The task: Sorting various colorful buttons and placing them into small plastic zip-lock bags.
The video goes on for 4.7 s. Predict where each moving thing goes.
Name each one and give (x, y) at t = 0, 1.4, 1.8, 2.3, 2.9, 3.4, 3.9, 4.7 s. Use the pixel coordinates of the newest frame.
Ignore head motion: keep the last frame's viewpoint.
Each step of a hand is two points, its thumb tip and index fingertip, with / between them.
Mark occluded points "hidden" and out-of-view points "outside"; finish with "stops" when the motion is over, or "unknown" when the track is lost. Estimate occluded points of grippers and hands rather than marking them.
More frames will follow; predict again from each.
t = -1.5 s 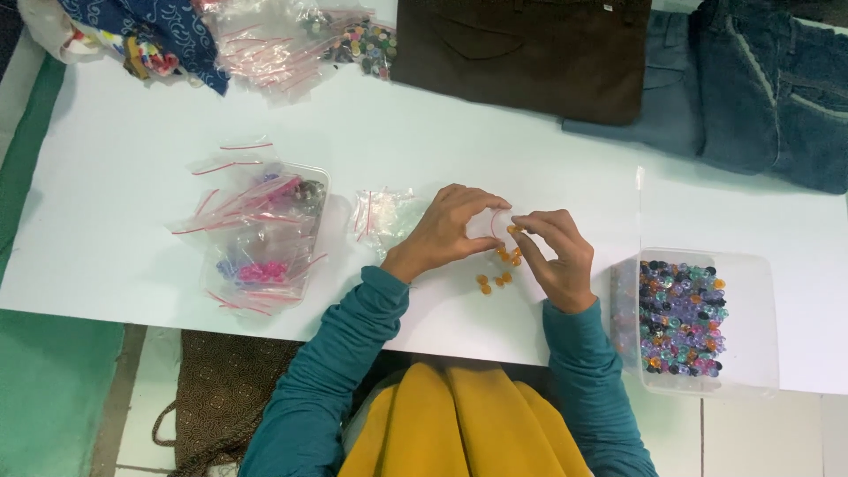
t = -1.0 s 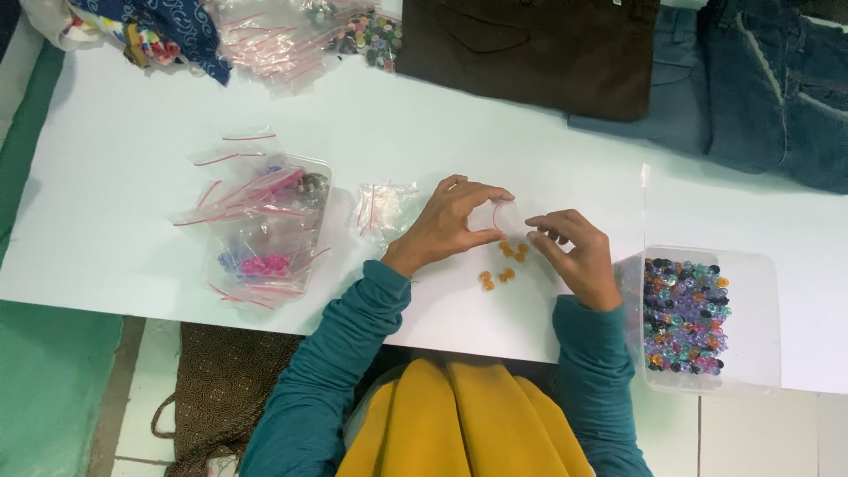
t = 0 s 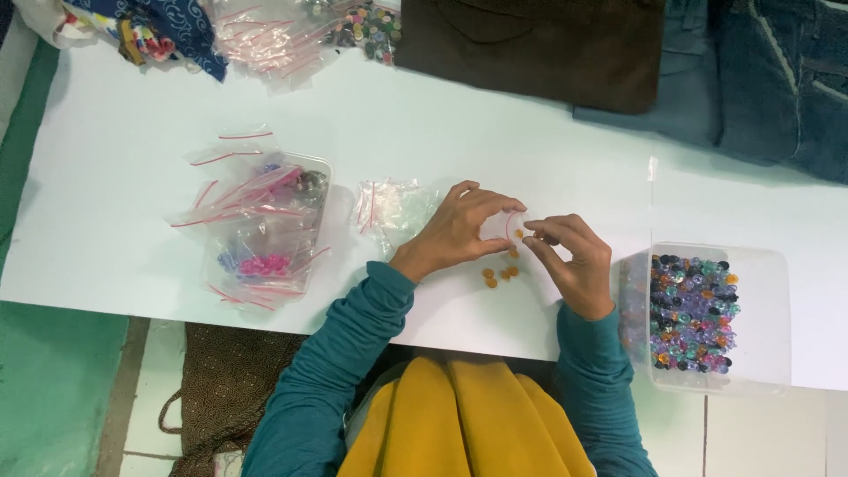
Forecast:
small zip bag for orange buttons: (504, 228) (501, 223) (497, 216) (485, 204) (503, 226) (496, 214) (477, 199) (505, 231)
pair of orange buttons: (513, 252) (516, 230) hidden hidden hidden hidden hidden hidden
pair of orange buttons: (509, 273) (509, 273) (509, 273) (508, 271) (531, 235) hidden hidden hidden
left hand: (515, 248)/(523, 207) (512, 246)/(521, 204) (510, 238)/(514, 195) (500, 224)/(503, 183) (513, 246)/(520, 206) (509, 235)/(513, 192) (494, 220)/(496, 176) (515, 252)/(522, 211)
right hand: (525, 238)/(529, 226) (524, 237)/(528, 222) (526, 246)/(528, 239) (511, 279)/(506, 265) (533, 237)/(534, 227) (529, 243)/(531, 235) (484, 291)/(477, 281) (532, 242)/(531, 230)

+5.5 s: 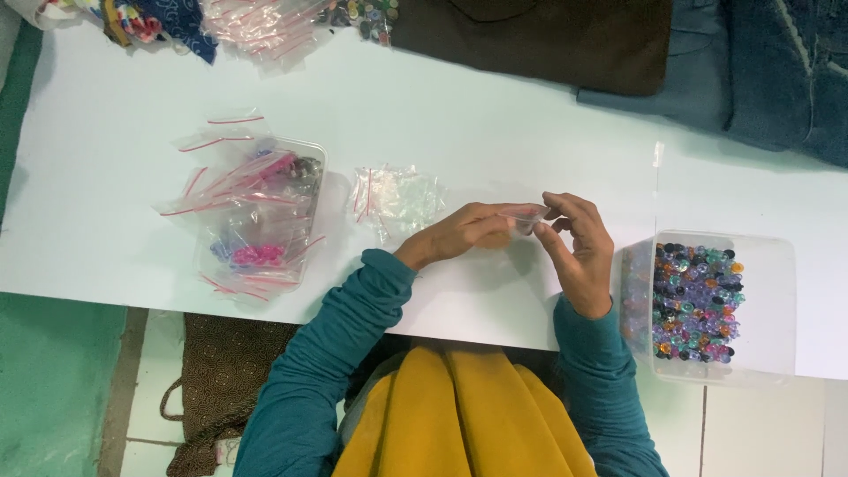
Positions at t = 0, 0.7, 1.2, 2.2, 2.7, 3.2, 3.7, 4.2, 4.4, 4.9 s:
small zip bag for orange buttons: (510, 227) (509, 226) (478, 234) (222, 140) (208, 145) (208, 145) hidden hidden hidden hidden
zip bag of magenta buttons: (261, 171) (261, 171) (256, 180) (247, 197) (255, 172) (274, 119) (264, 129) (245, 142) (265, 148) (265, 148)
left hand: (517, 219)/(542, 214) (500, 225)/(510, 193) (270, 156)/(203, 87) (208, 204)/(218, 187) (211, 181)/(212, 157) (218, 179)/(170, 107) (225, 164)/(228, 145) (222, 166)/(217, 147) (213, 169)/(204, 133) (516, 272)/(530, 248)
right hand: (538, 224)/(548, 196) (534, 220)/(537, 214) (513, 221)/(514, 210) (240, 115)/(247, 105) (223, 123)/(221, 115) (270, 107)/(272, 103) (256, 121)/(256, 113) (277, 152)/(227, 119) (277, 145)/(243, 93) (527, 302)/(522, 277)

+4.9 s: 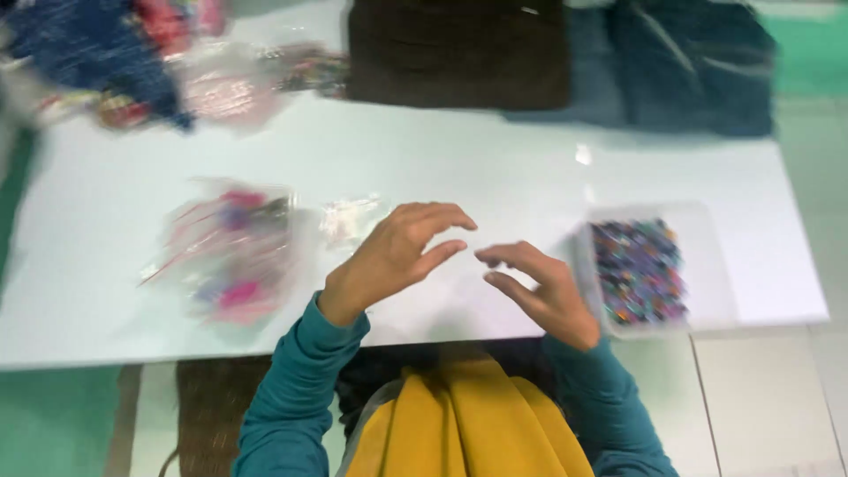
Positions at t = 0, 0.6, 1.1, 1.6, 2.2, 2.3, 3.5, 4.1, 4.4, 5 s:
left hand: (465, 248)/(474, 227) (628, 326)/(613, 320) (616, 248)/(626, 233) (626, 255)/(650, 228) (618, 272)/(620, 264) (618, 270)/(620, 264) (488, 217)/(488, 207) (632, 270)/(645, 273) (632, 276)/(634, 279) (630, 265)/(623, 255)
right hand: (484, 276)/(474, 255) (671, 318)/(638, 317) (696, 273)/(677, 239) (700, 270)/(669, 245) (650, 281)/(648, 271) (651, 283)/(647, 272) (508, 229)/(506, 219) (667, 299)/(668, 284) (654, 298)/(654, 286) (650, 259)/(658, 255)

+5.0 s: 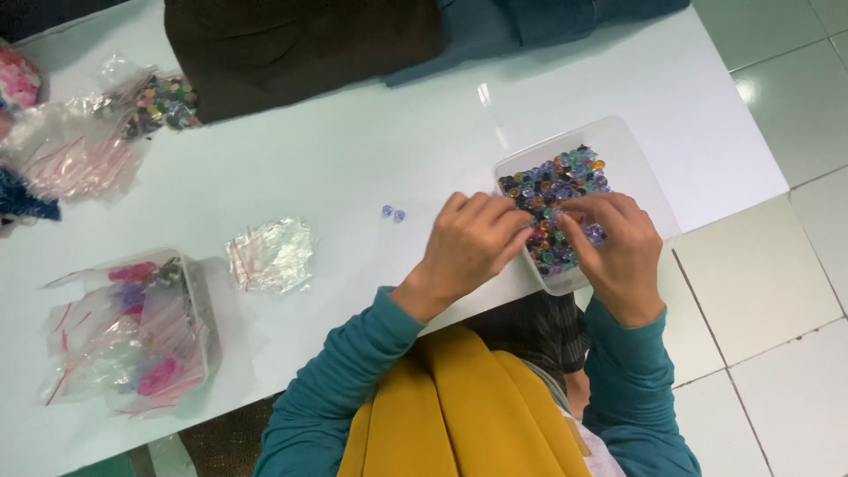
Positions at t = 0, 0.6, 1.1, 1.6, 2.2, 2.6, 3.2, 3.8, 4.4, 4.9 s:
translucent purple button: hidden hidden hidden hidden hidden (487, 234) (388, 253) stops
left hand: (533, 227)/(525, 217) (390, 239)/(385, 232) (464, 237)/(465, 221) (550, 214)/(555, 217) (565, 211)/(567, 202) (485, 237)/(475, 225) (391, 259)/(383, 247) (521, 207)/(524, 206) (519, 195)/(522, 192) (506, 204)/(505, 196)
right hand: (555, 211)/(564, 203) (407, 236)/(404, 228) (526, 256)/(522, 247) (584, 241)/(581, 231) (583, 236)/(581, 224) (553, 239)/(552, 227) (410, 265)/(402, 253) (564, 220)/(563, 208) (563, 216)/(558, 209) (549, 223)/(546, 207)

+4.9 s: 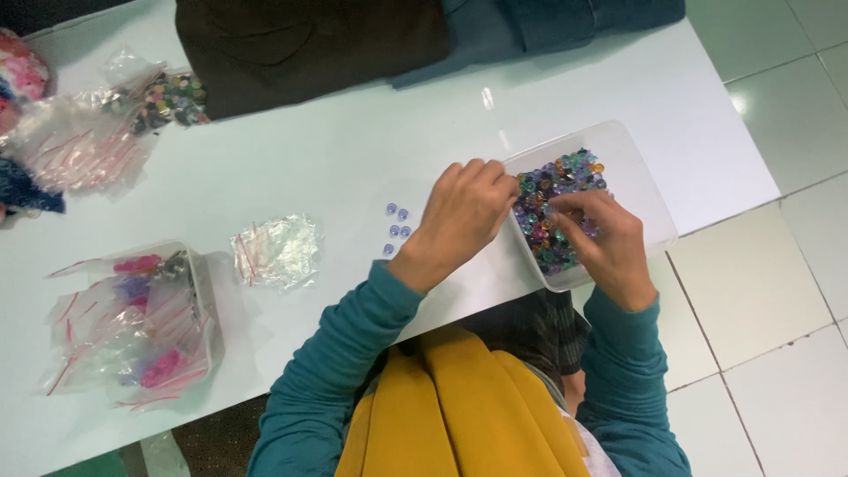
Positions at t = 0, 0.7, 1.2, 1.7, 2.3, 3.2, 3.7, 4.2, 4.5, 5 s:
small zip bag for purple buttons: hidden hidden hidden hidden hidden hidden hidden hidden (291, 292) (369, 301)
translucent purple button: hidden hidden hidden hidden hidden (378, 284) hidden hidden hidden (362, 290)
left hand: (510, 198)/(510, 191) (390, 266)/(389, 258) (513, 211)/(522, 203) (555, 188)/(561, 182) (565, 197)/(568, 181) (380, 289)/(370, 282) (324, 310)/(323, 302) (306, 320)/(307, 310) (289, 324)/(283, 305) (360, 311)/(361, 311)
right hand: (552, 217)/(550, 202) (415, 271)/(406, 258) (586, 198)/(581, 189) (582, 199)/(578, 181) (588, 192)/(580, 181) (408, 289)/(406, 279) (349, 273)/(346, 262) (310, 255)/(315, 251) (323, 281)/(319, 281) (419, 301)/(412, 296)

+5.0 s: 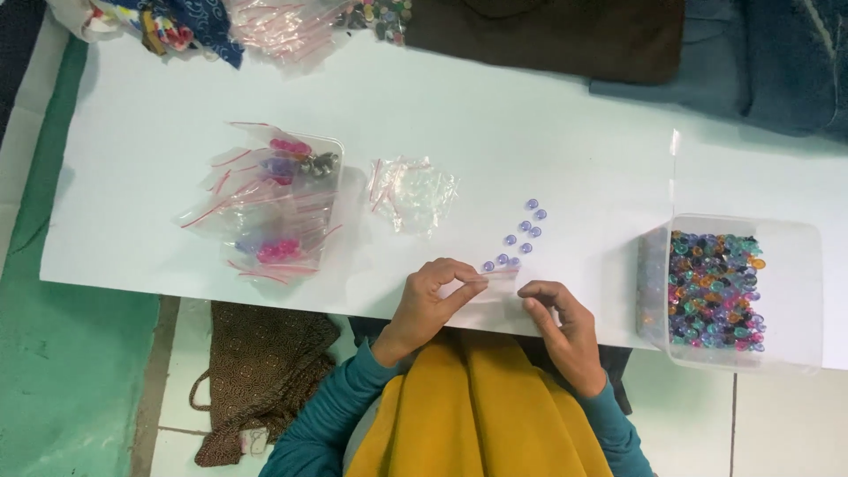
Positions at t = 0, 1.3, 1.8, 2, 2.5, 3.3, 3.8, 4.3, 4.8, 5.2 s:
small zip bag for purple buttons: (496, 280) (504, 305) (508, 258) (500, 253) (495, 238) (504, 207) (505, 212) (510, 216) stops
left hand: (483, 285)/(483, 285) (501, 333)/(529, 279) (509, 285)/(556, 255) (502, 277)/(551, 246) (501, 268)/(537, 233) (499, 238)/(527, 197) (502, 243)/(532, 202) (502, 245)/(532, 208) stops
right hand: (534, 301)/(526, 293) (517, 323)/(500, 310) (548, 273)/(517, 266) (545, 264)/(511, 259) (530, 255)/(505, 250) (533, 211)/(534, 200) (520, 213)/(518, 193) (527, 228)/(526, 219) (542, 224)/(540, 211) (531, 224)/(533, 203)

